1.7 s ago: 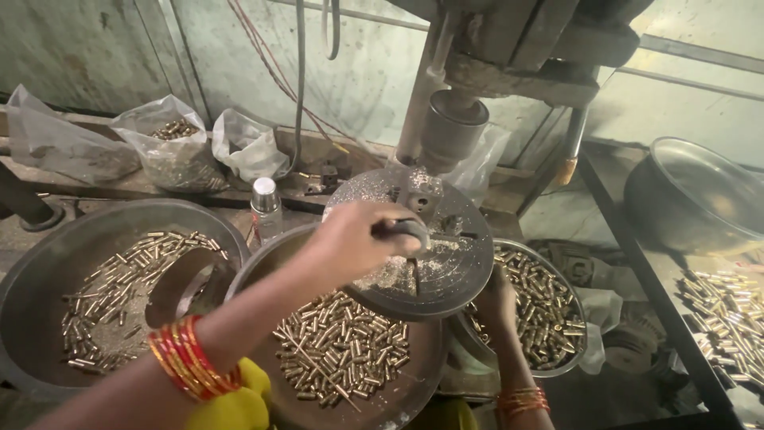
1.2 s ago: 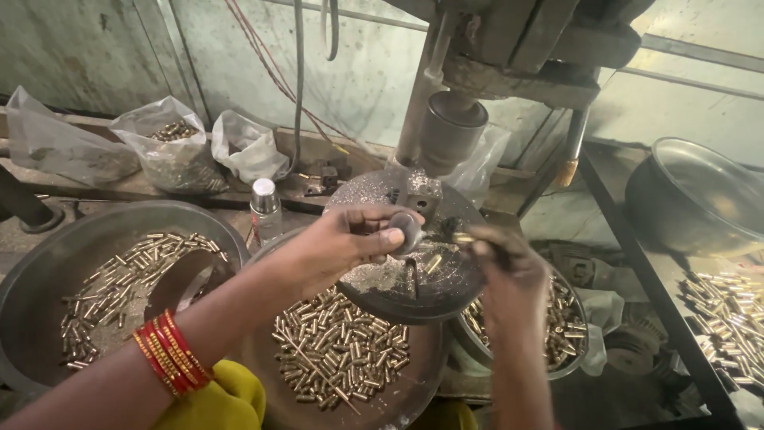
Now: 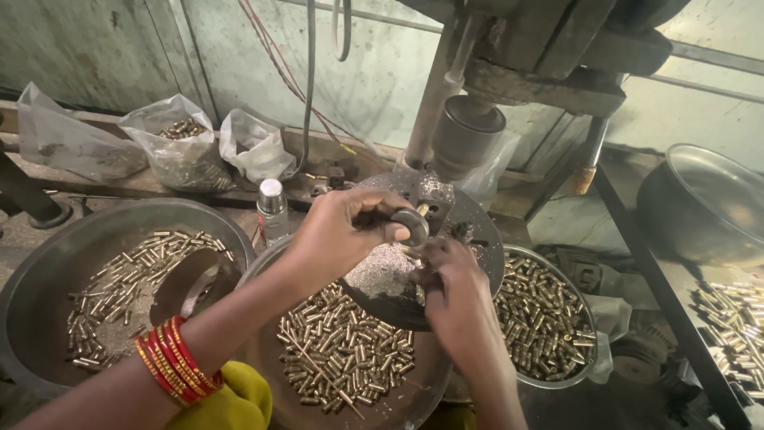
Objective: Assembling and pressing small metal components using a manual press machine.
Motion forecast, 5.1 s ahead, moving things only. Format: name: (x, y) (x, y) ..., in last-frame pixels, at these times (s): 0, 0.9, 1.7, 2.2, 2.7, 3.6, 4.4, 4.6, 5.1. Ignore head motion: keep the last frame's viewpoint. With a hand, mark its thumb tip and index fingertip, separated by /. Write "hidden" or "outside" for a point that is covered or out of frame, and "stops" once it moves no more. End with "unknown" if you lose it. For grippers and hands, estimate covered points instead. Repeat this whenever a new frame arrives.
round steel pin holder: (409, 227) (417, 233) (436, 232) (436, 231) (433, 226) (396, 241) (424, 236) (426, 233) (432, 223)
press lever with orange tip: (591, 154) (591, 154) (591, 154) (585, 137) (587, 140) (593, 147) stops
small brass pin: (423, 210) (429, 217) (434, 215) (437, 214) (433, 210) hidden hidden hidden hidden
left hand: (405, 238)/(411, 210) (414, 242)/(419, 214) (431, 239)/(436, 217) (426, 233)/(410, 156) (426, 235)/(407, 172) (404, 256)/(408, 231) (421, 250)/(433, 226) (416, 243)/(427, 218) (427, 233)/(405, 162)
right hand: (442, 289)/(420, 247) (446, 297)/(424, 267) (463, 301)/(453, 272) (564, 151)/(562, 121) (549, 108)/(551, 87) (512, 272)/(512, 258) (463, 242)/(465, 227) (469, 246)/(467, 230) (574, 162)/(600, 132)

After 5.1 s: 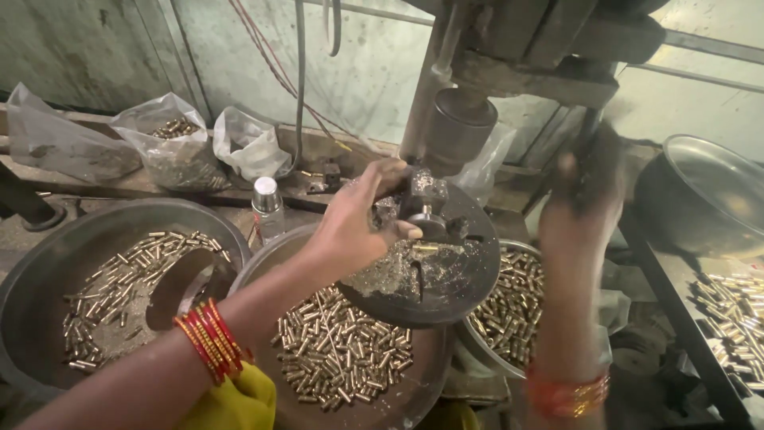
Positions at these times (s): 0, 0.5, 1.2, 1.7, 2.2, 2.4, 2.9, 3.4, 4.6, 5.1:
round steel pin holder: (426, 225) (426, 225) (428, 232) (392, 237) (413, 235) (414, 239) (415, 240) (423, 230) (420, 234) (419, 238)
press lever with orange tip: (589, 127) (589, 127) (589, 127) (589, 127) (589, 127) (589, 127) (589, 127) (589, 127) (582, 149) (579, 150)
small brass pin: hidden hidden hidden hidden (439, 240) (441, 242) (436, 240) (425, 214) hidden hidden
left hand: (421, 235)/(398, 164) (418, 234)/(402, 173) (437, 242)/(439, 217) (394, 245)/(398, 220) (407, 238)/(423, 230) (410, 240)/(417, 233) (411, 238)/(423, 238) (416, 239)/(423, 214) (403, 232)/(409, 197) (425, 242)/(431, 222)
right hand: (567, 161)/(593, 130) (547, 104)/(553, 88) (479, 286)/(479, 281) (519, 255)/(533, 247) (452, 245)/(460, 233) (455, 240)/(464, 230) (448, 245)/(455, 230) (463, 242)/(461, 226) (540, 182)/(551, 168) (469, 284)/(470, 276)

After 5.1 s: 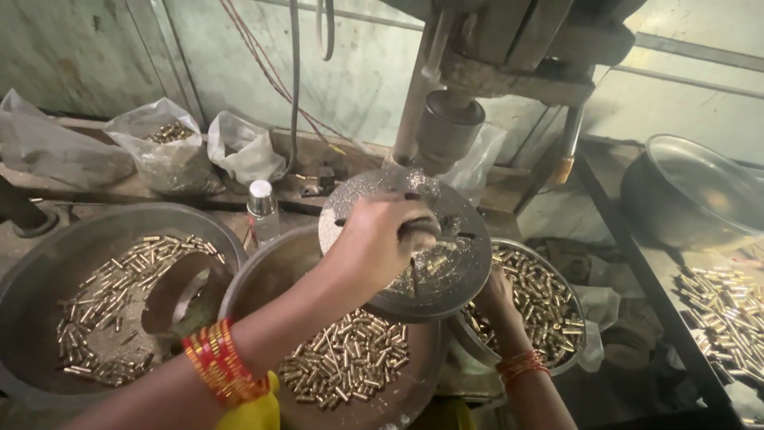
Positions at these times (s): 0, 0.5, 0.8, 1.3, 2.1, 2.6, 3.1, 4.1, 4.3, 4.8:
round steel pin holder: (420, 228) (389, 242) (401, 232) (410, 227) (421, 216) (417, 218) (419, 222) (387, 224) (396, 225) (410, 223)
press lever with orange tip: (569, 145) (569, 145) (569, 145) (569, 145) (570, 129) (569, 134) stops
small brass pin: hidden (503, 238) (434, 232) (433, 224) (421, 202) hidden hidden hidden hidden hidden
small brass pin: hidden hidden hidden hidden hidden hidden hidden (432, 230) (417, 227) (417, 204)
left hand: (425, 232)/(432, 213) (390, 251)/(395, 232) (399, 237)/(416, 225) (405, 231)/(414, 224) (408, 219)/(397, 159) (397, 225)/(393, 164) (415, 228)/(426, 201) (387, 225)/(398, 215) (391, 226)/(407, 218) (405, 231)/(410, 206)
right hand: (466, 278)/(466, 271) (508, 247)/(510, 229) (448, 239)/(453, 223) (445, 240)/(448, 215) (545, 146)/(562, 111) (531, 103)/(534, 88) (478, 273)/(473, 259) (444, 238)/(443, 220) (425, 235)/(427, 219) (457, 236)/(463, 214)

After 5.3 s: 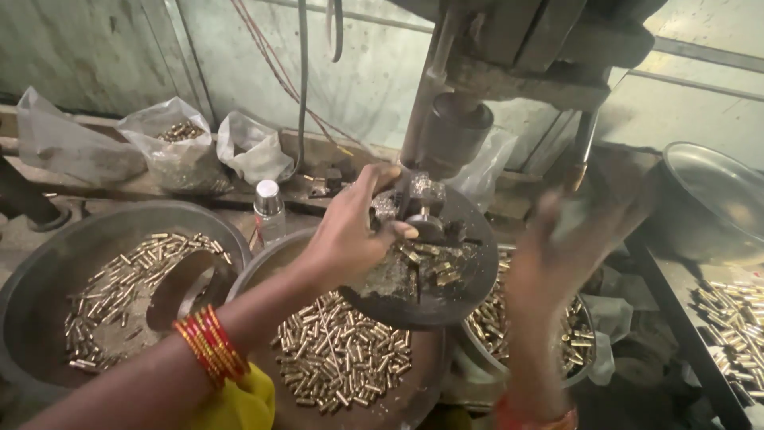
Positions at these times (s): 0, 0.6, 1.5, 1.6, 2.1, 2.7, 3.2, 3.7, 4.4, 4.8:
round steel pin holder: (424, 227) (422, 224) (426, 233) (426, 239) (392, 241) (423, 246) (422, 253) (419, 251) (421, 233) (423, 227)
small brass pin: hidden hidden hidden hidden hidden (488, 257) (450, 250) (441, 250) (422, 213) (423, 212)
left hand: (399, 225)/(390, 173) (402, 227)/(400, 171) (437, 245)/(437, 222) (437, 250)/(438, 230) (393, 248)/(399, 229) (416, 250)/(431, 240) (416, 259)/(430, 248) (414, 254)/(423, 242) (415, 238)/(420, 215) (411, 228)/(400, 164)
right hand: (544, 199)/(588, 173) (555, 109)/(552, 90) (518, 287)/(512, 279) (518, 288)/(510, 279) (517, 285)/(515, 282) (486, 266)/(497, 239) (463, 256)/(465, 242) (453, 254)/(457, 244) (465, 253)/(461, 240) (561, 184)/(614, 161)

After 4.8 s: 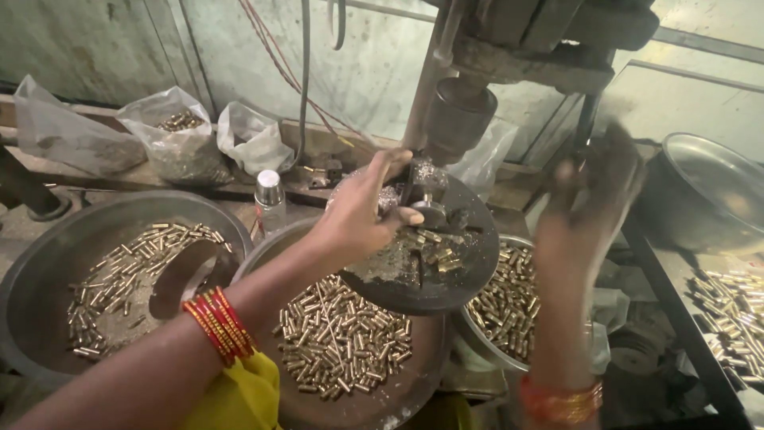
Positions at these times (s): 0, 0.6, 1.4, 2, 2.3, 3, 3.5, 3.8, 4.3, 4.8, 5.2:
round steel pin holder: (427, 214) (427, 212) (431, 217) (396, 218) (403, 218) (399, 210) (410, 218) (416, 220) (425, 212) stops
press lever with orange tip: (586, 124) (586, 124) (586, 124) (586, 124) (586, 124) (586, 124) (586, 124) (586, 124) (586, 124) (559, 113) (562, 117)
small brass pin: hidden hidden hidden hidden (489, 235) (455, 218) (433, 221) (433, 207) (430, 203) (428, 199) (424, 200)
left hand: (415, 215)/(404, 151) (421, 215)/(404, 155) (435, 224)/(440, 198) (398, 225)/(396, 199) (405, 223)/(412, 206) (395, 214)/(407, 203) (407, 223)/(418, 215) (412, 227)/(417, 215) (415, 211)/(425, 187) (409, 212)/(410, 153) (408, 218)/(399, 168)
right hand: (564, 170)/(617, 147) (545, 101)/(553, 73) (515, 298)/(510, 282) (529, 264)/(525, 254) (497, 242)/(501, 224) (452, 223)/(464, 201) (443, 231)/(455, 201) (457, 233)/(463, 197) (468, 234)/(471, 212) (550, 110)/(555, 85) (547, 98)/(549, 80)

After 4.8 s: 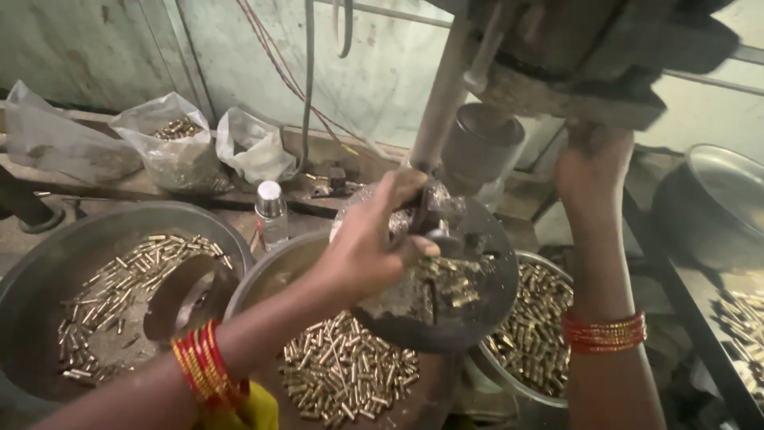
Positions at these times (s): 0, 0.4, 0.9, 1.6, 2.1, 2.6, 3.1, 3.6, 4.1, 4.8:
round steel pin holder: (442, 242) (438, 244) (441, 243) (407, 244) (425, 252) (424, 244) (434, 236) (433, 237) (434, 241) (393, 254)
press lever with orange tip: (593, 137) (604, 147) (629, 171) stops
small brass pin: hidden hidden hidden (513, 253) (451, 254) (434, 224) (435, 220) hidden hidden hidden
left hand: (422, 241)/(423, 176) (421, 246)/(411, 192) (441, 249)/(449, 224) (407, 253)/(414, 228) (416, 250)/(437, 244) (421, 253)/(427, 223) (423, 243)/(408, 170) (421, 242)/(411, 174) (437, 252)/(446, 226) (401, 266)/(403, 240)
right hand: (574, 127)/(581, 100) (568, 112)/(570, 93) (481, 288)/(481, 283) (524, 261)/(532, 244) (466, 259)/(471, 249) (476, 258)/(474, 241) (593, 179)/(633, 144) (566, 103)/(568, 75) (504, 264)/(493, 258) (526, 275)/(532, 264)

